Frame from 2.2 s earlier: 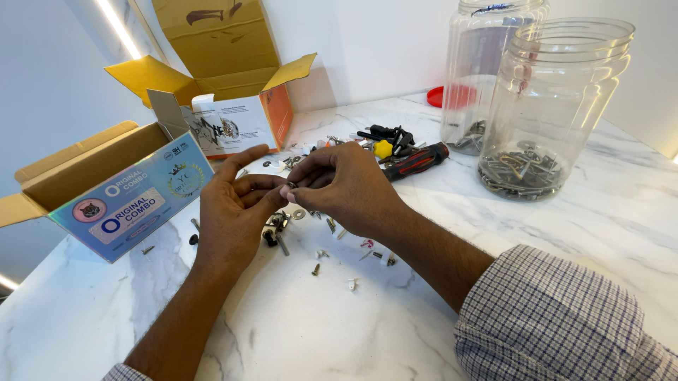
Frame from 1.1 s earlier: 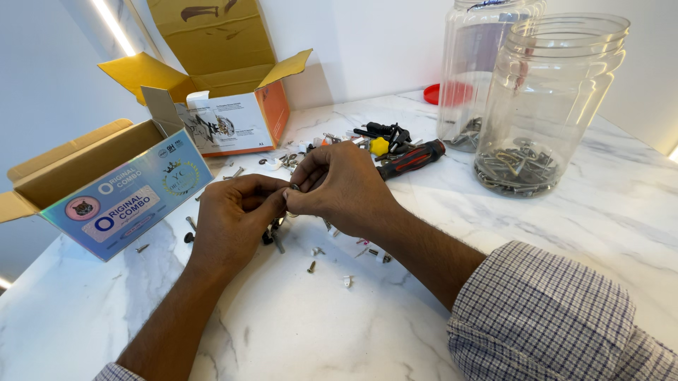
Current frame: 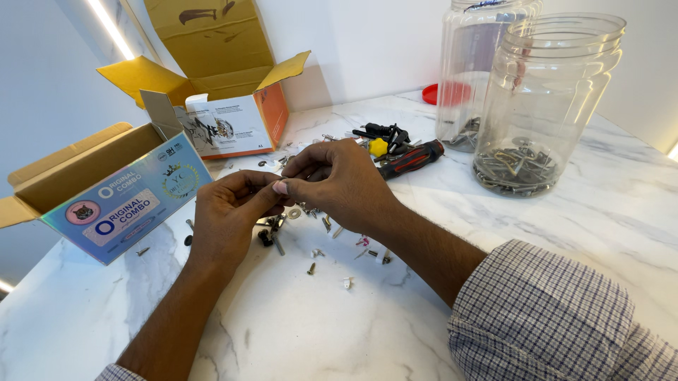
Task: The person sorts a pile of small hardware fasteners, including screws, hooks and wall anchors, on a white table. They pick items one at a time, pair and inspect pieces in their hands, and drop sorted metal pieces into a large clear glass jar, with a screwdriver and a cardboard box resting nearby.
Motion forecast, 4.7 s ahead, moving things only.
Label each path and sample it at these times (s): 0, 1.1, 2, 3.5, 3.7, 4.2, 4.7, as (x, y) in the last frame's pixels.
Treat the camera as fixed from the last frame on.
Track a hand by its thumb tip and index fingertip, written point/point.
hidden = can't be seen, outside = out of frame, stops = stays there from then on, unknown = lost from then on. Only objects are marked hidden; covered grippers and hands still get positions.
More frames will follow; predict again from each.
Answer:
right hand: (281, 189)/(290, 182) (293, 179)/(290, 179) (299, 182)/(297, 191) (294, 185)/(292, 190) (289, 182)/(292, 185) (286, 196)/(291, 184) (286, 186)/(294, 182)

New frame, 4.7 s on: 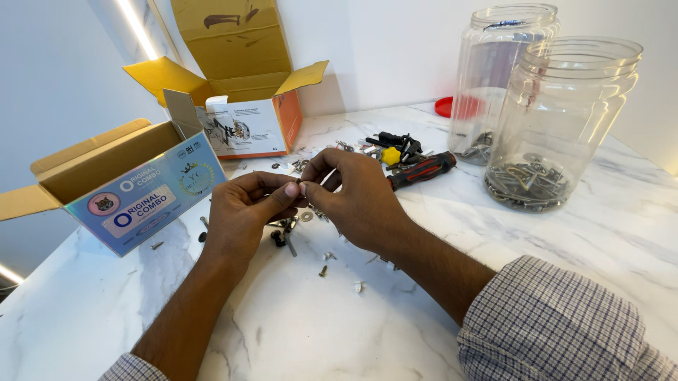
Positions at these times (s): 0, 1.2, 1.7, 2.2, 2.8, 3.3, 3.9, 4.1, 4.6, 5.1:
left hand: (294, 186)/(297, 186) (289, 182)/(301, 174) (276, 174)/(288, 168) (287, 182)/(290, 177) (291, 187)/(289, 174) (291, 185)/(292, 181) (292, 186)/(294, 183) stops

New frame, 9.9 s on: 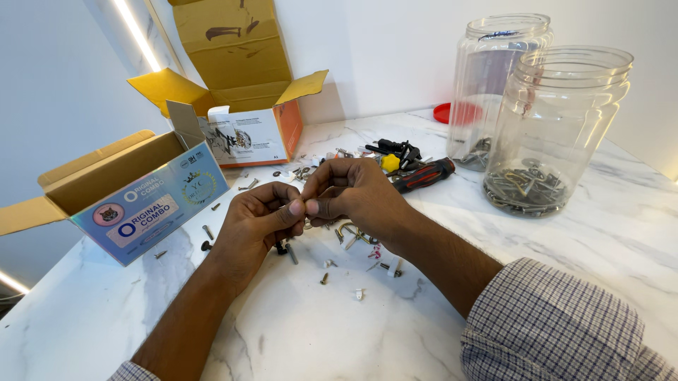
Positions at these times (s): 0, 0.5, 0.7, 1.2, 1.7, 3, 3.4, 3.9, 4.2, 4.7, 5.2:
bunch of mixed metal fasteners: (323, 232) (323, 232) (323, 232) (323, 232) (323, 232) (323, 232) (322, 227) (306, 225) (313, 222) stops
left hand: (299, 202)/(300, 210) (300, 201)/(305, 200) (304, 207)/(306, 198) (295, 199)/(300, 178) (293, 200)/(299, 193) (300, 218)/(307, 206) (326, 258)/(325, 205) (323, 239)/(320, 200) (313, 226)/(317, 208) (313, 226)/(315, 210) (307, 207)/(306, 201)
right hand: (306, 206)/(309, 197) (313, 204)/(312, 198) (313, 210)/(313, 202) (315, 203)/(300, 204) (452, 100)/(576, 17) (349, 204)/(374, 188) (335, 268)/(357, 208) (342, 226)/(326, 227) (342, 206)/(334, 199) (340, 202)/(338, 188) (343, 201)/(346, 193)

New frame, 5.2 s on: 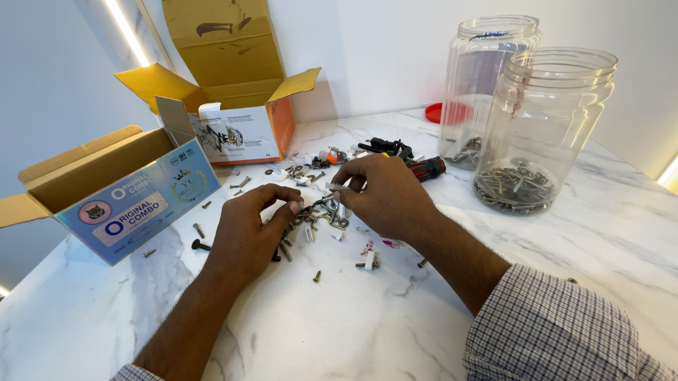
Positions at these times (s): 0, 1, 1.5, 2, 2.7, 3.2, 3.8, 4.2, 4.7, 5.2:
white plastic wall anchor: (337, 188) (331, 190) (324, 192) (311, 189) (286, 185) (283, 186) (282, 189) (279, 183) (282, 189) (293, 194)
left hand: (298, 204)/(297, 197) (277, 201)/(280, 188) (288, 209)/(282, 193) (300, 202)/(296, 180) (291, 194)/(288, 190) (285, 199)/(285, 181) (284, 198)/(285, 188) (280, 194)/(276, 171) (283, 199)/(287, 176) (297, 200)/(299, 186)
right hand: (335, 197)/(337, 190) (337, 199)/(319, 183) (325, 201)/(326, 191) (317, 197)/(312, 190) (328, 215)/(327, 200) (331, 228)/(323, 210) (346, 219)/(322, 201) (351, 207)/(351, 207) (351, 220)/(356, 218) (334, 180)/(335, 162)

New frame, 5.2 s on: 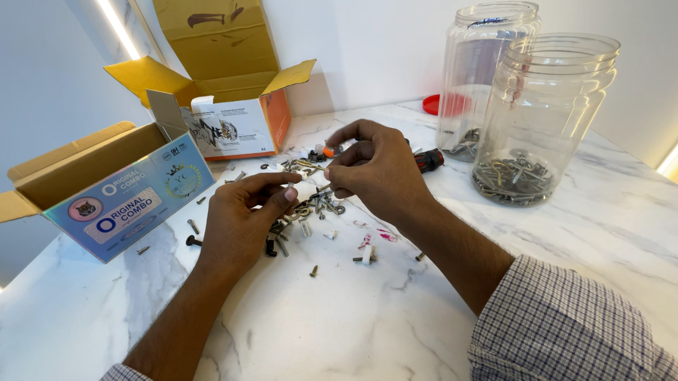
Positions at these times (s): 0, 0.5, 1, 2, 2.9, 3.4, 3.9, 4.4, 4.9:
brass screw hook: (311, 165) (332, 148) (315, 167) (314, 172) (309, 188) (295, 190) (302, 196) (311, 188) (311, 194)
left hand: (294, 194)/(296, 179) (292, 194)/(296, 182) (299, 197)/(305, 184) (300, 197)/(304, 191) (288, 192)/(289, 188) (289, 194)/(286, 191) (291, 199)/(289, 193) (291, 196)/(292, 192) (291, 198)/(289, 187)
right hand: (331, 172)/(332, 154) (326, 165)/(321, 161) (312, 184)/(317, 154) (307, 187)/(311, 179) (312, 194)/(301, 166) (305, 192)/(316, 186) (306, 189)/(313, 199) (313, 200)/(303, 173) (310, 183)/(322, 202)

